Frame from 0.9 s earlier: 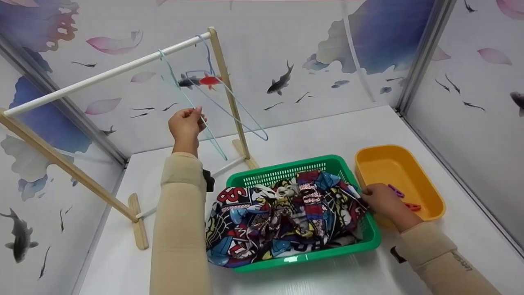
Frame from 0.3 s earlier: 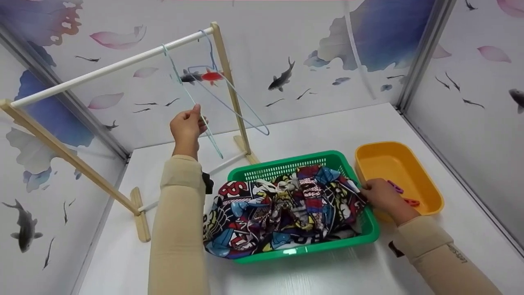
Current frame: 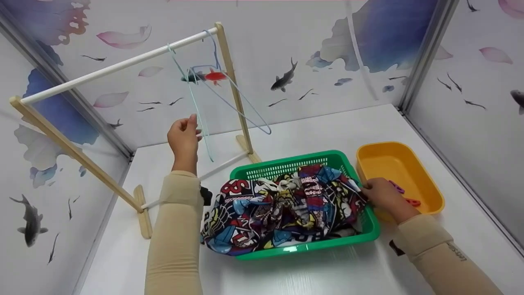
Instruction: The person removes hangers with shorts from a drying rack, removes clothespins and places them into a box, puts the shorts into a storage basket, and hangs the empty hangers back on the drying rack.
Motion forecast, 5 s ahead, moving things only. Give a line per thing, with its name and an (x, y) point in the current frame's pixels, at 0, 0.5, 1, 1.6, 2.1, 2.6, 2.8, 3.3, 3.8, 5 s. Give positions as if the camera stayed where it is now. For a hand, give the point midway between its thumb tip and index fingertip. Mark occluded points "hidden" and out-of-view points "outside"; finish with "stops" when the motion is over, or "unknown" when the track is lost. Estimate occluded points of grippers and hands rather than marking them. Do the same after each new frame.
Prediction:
colorful comic-print shorts: (283, 210) (283, 210) (283, 210) (283, 209) (280, 208) (280, 209) (280, 209) (284, 200) (295, 199) (291, 200)
left hand: (200, 119) (189, 168) (209, 203) (230, 208) (235, 214) (233, 210) (236, 201) (275, 183) (300, 187) (293, 190)
right hand: (363, 193) (362, 191) (364, 184) (339, 191) (336, 197) (334, 198) (335, 198) (338, 188) (332, 188) (316, 197)

